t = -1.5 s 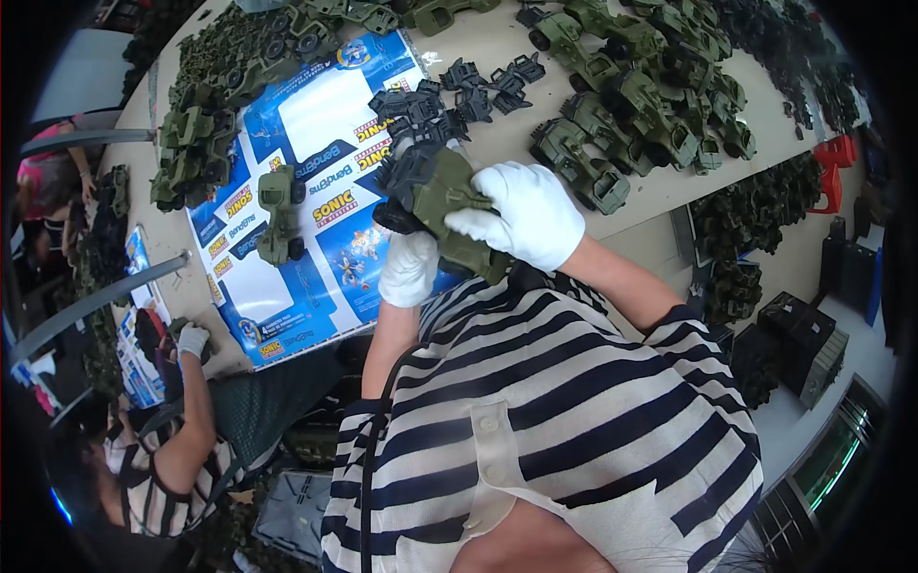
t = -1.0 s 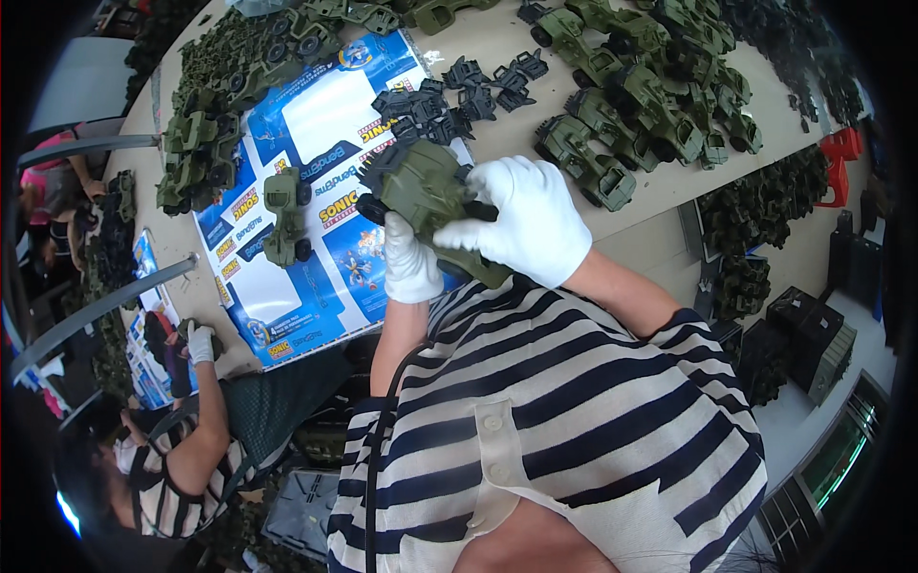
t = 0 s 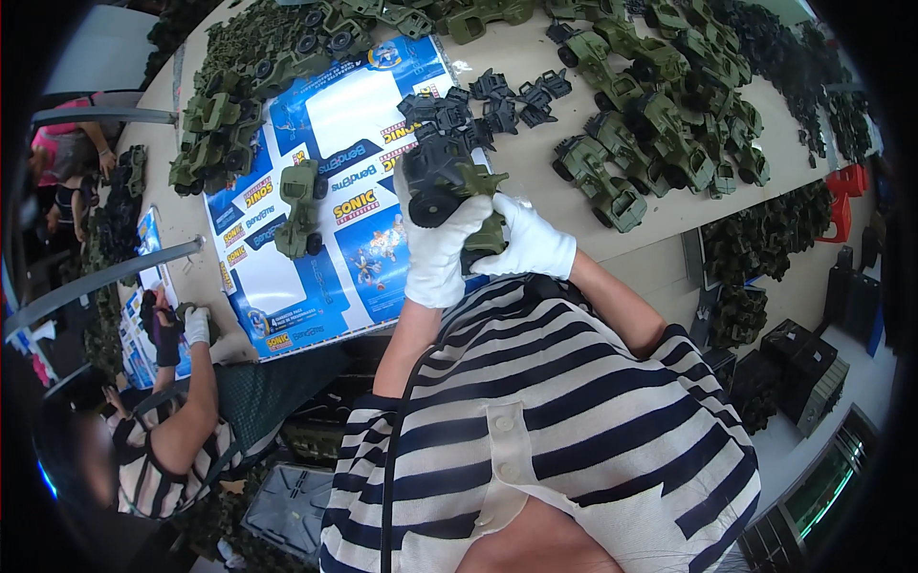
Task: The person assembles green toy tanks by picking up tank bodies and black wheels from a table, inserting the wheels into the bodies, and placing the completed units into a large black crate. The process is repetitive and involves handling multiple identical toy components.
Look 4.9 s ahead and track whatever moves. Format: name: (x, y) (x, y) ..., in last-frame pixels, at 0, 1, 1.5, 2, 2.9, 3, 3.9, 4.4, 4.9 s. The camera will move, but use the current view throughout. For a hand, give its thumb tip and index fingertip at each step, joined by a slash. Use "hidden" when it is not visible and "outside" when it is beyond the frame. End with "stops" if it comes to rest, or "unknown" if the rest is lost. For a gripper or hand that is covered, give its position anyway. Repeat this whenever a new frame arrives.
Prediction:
green toy jeep: (456, 193) (523, 221) (685, 42) hidden hidden hidden hidden hidden hidden
green toy jeep: (300, 209) (300, 209) (290, 190) (340, 234) (364, 246) (366, 244) (459, 255) (461, 257) (469, 241)
left hand: (487, 209)/(446, 164) (503, 190)/(471, 130) (316, 189)/(273, 184) (319, 241)/(307, 210) (375, 239)/(347, 215) (380, 242)/(353, 214) (476, 246)/(468, 192) (477, 246)/(470, 196) (489, 229)/(459, 174)
right hand: (478, 272)/(475, 202) (563, 250)/(498, 227) (708, 79)/(676, 60) (497, 203)/(484, 173) (478, 176)/(488, 149) (482, 173)/(495, 147) (509, 169)/(480, 157) (515, 176)/(485, 162) (507, 141)/(475, 155)

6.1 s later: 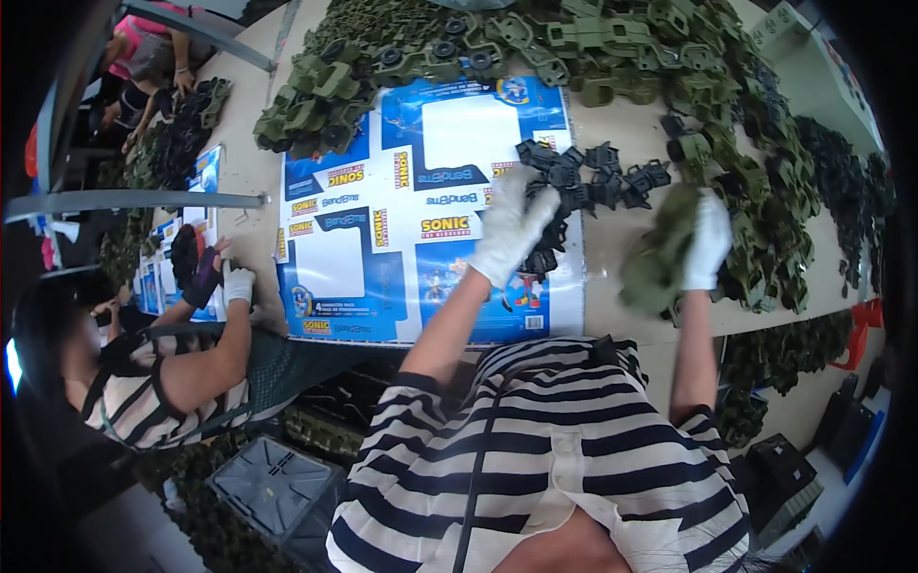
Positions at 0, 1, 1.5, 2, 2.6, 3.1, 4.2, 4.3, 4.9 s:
green toy jeep: hidden (436, 237) (476, 286) (476, 287) (528, 317) (538, 321) (576, 321) (576, 317) hidden
green toy jeep: hidden (386, 182) (386, 182) (386, 182) (386, 182) (386, 182) (386, 182) (386, 182) (449, 156)
black plastic bumper part: hidden hidden (573, 233) (587, 269) (573, 251) (572, 250) (580, 252) (584, 248) hidden
left hand: (555, 199)/(530, 174) (460, 284)/(440, 250) (475, 270)/(409, 263) (495, 277)/(459, 246) (552, 318)/(521, 248) (567, 322)/(543, 256) (561, 258)/(565, 243) (568, 252)/(570, 242) (473, 160)/(439, 122)
right hand: (703, 202)/(704, 192) (602, 231)/(602, 216) (586, 241)/(591, 232) (608, 275)/(590, 261) (585, 260)/(566, 230) (587, 267)/(565, 241) (580, 264)/(582, 244) (585, 257)/(584, 242) (737, 176)/(745, 160)

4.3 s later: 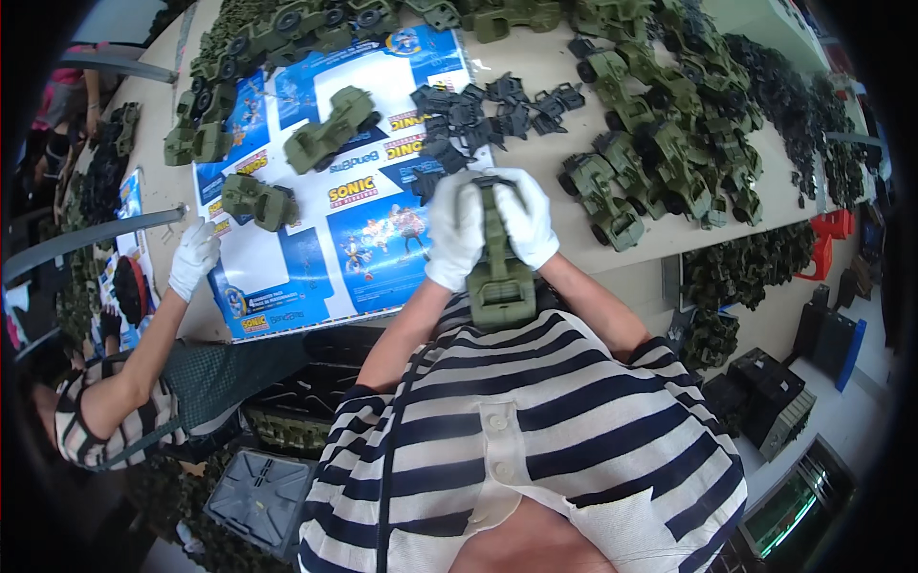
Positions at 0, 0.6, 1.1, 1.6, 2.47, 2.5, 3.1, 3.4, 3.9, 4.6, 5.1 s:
green toy jeep: (331, 129) (349, 116) (362, 208) (439, 257) (460, 262) (463, 263) (462, 264) (489, 237) (495, 252) (704, 109) hidden
green toy jeep: (258, 202) (258, 202) (258, 202) (258, 202) (258, 202) (258, 202) (258, 202) (258, 202) (258, 202) (260, 194) (344, 232)
black plastic bumper part: hidden hidden (486, 196) (495, 202) (521, 168) (516, 174) (503, 176) (503, 155) (488, 175) hidden hidden
left hand: (474, 188)/(476, 178) (368, 119)/(331, 90) (379, 200)/(361, 172) (466, 264)/(470, 203) (487, 257)/(479, 196) (489, 257)/(483, 195) (493, 249)/(484, 191) (507, 225)/(449, 163) (490, 200)/(473, 167) (253, 183)/(223, 201) (361, 228)/(333, 208)
right hand: (495, 190)/(492, 175) (655, 84)/(662, 67) (484, 217)/(491, 179) (512, 227)/(486, 190) (537, 174)/(511, 160) (535, 176)/(509, 160) (526, 190)/(500, 167) (541, 133)/(490, 147) (487, 199)/(489, 164) (769, 97)/(781, 109) (475, 169)/(476, 157)

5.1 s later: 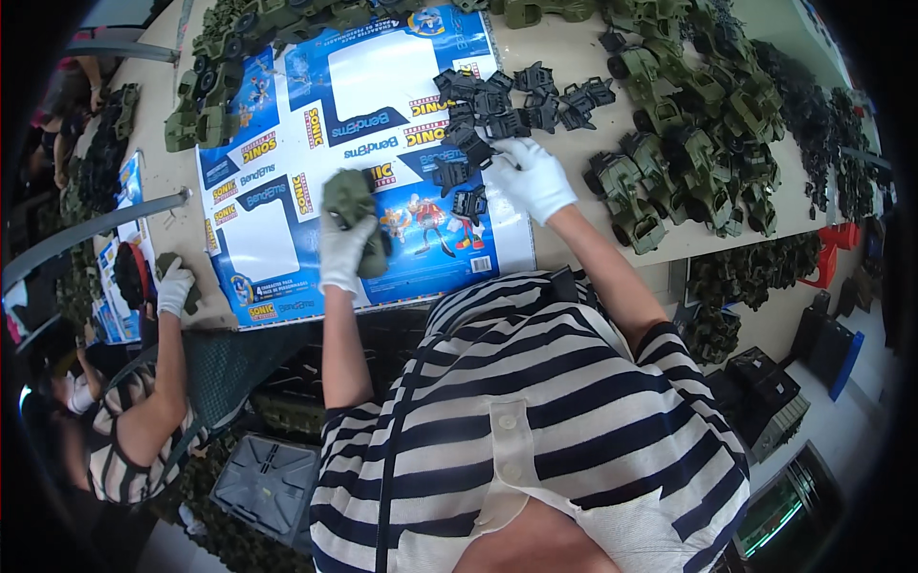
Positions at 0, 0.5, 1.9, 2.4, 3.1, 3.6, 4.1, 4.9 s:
green toy jeep: (357, 222) (433, 260) (511, 252) (529, 271) hidden hidden hidden hidden
green toy jeep: (201, 127) (201, 127) (201, 127) (201, 127) (198, 118) (335, 185) (426, 243) (463, 270)
black plastic bumper part: (469, 205) (469, 205) (469, 205) (469, 205) (469, 205) (469, 205) (520, 197) (523, 167)
left hand: (374, 218)/(345, 196) (450, 249)/(430, 197) (528, 217)/(467, 161) (477, 188)/(486, 172) (218, 103)/(171, 144) (368, 199)/(304, 199) (451, 231)/(370, 204) (474, 249)/(443, 187)
right hand: (498, 161)/(498, 148) (512, 160)/(506, 145) (539, 142)/(504, 148) (499, 200)/(503, 171) (790, 110)/(815, 130) (473, 209)/(480, 187) (535, 209)/(537, 189) (521, 183)/(516, 153)

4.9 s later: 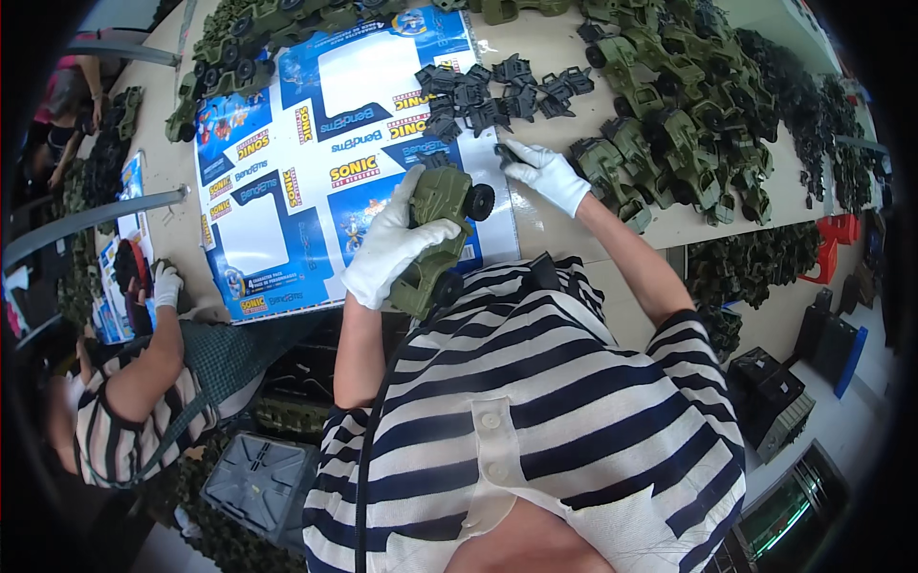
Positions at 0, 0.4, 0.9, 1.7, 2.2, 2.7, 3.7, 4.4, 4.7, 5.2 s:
green toy jeep: (435, 241) (458, 239) (455, 237) (503, 222) (497, 203) hidden hidden hidden hidden hidden
black plastic bumper part: (506, 155) (482, 161) (483, 158) (483, 149) (500, 153) hidden hidden hidden hidden hidden
black plastic bumper part: hidden hidden hidden hidden hidden hidden hidden (489, 179) (523, 194) (509, 166)
left hand: (452, 228)/(425, 172) (474, 228)/(451, 176) (478, 226)/(460, 175) (489, 177)/(462, 139) (482, 155)/(485, 146) (319, 13)/outside (416, 262)/(407, 227) (454, 212)/(411, 174) (456, 217)/(417, 177) (444, 213)/(422, 168)
right hand: (506, 172)/(500, 143) (501, 170)/(473, 157) (501, 166)/(475, 152) (512, 128)/(473, 148) (506, 157)/(505, 146) (750, 77)/(774, 79) (468, 186)/(461, 154) (481, 193)/(483, 174) (538, 205)/(518, 183) (506, 179)/(505, 155)

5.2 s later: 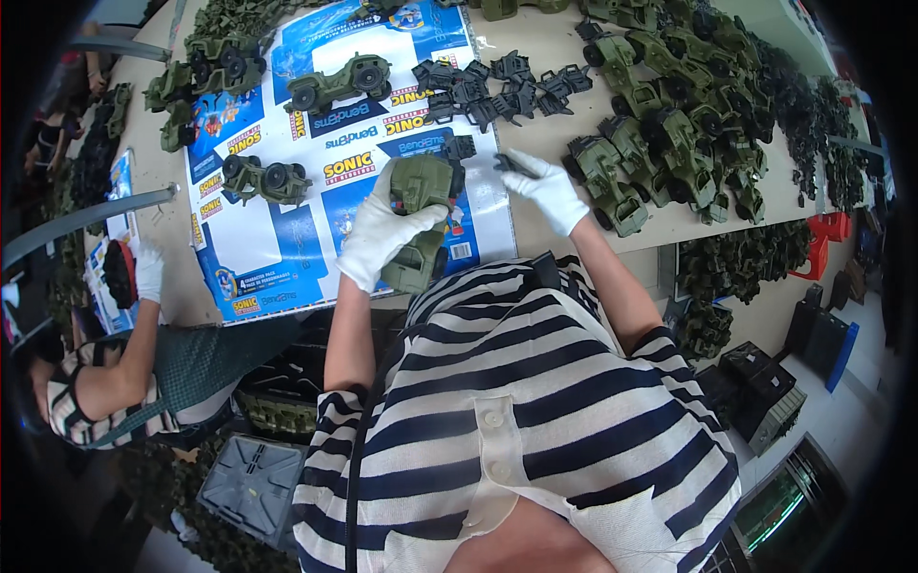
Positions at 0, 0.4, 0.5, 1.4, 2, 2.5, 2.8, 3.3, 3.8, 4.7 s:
green toy jeep: (417, 221) (449, 237) (449, 238) (485, 221) (567, 158) hidden hidden hidden hidden hidden
green toy jeep: (265, 180) (265, 180) (265, 180) (265, 180) (265, 180) (312, 176) (376, 182) (432, 228) (445, 231) (494, 226)
black plastic bumper part: (506, 163) (480, 155) (479, 154) (475, 145) hidden hidden hidden hidden hidden hidden
black plastic bumper part: (459, 148) (459, 148) (459, 148) (459, 148) (459, 148) (459, 148) (460, 155) (471, 147) (474, 150) (481, 150)
left hand: (442, 212)/(419, 167) (471, 228)/(459, 175) (472, 227)/(459, 175) (478, 211)/(455, 133) (400, 131)/(374, 126) (341, 180)/(283, 172) (405, 212)/(361, 178) (455, 223)/(439, 168) (467, 223)/(448, 170) (465, 170)/(466, 146)
right hand: (504, 177)/(502, 153) (501, 159)/(475, 147) (501, 160)/(477, 146) (507, 137)/(471, 137) (606, 95)/(602, 83) (533, 113)/(534, 102) (463, 173)/(464, 138) (490, 151)/(464, 136) (495, 158)/(465, 145) (487, 166)/(482, 144)

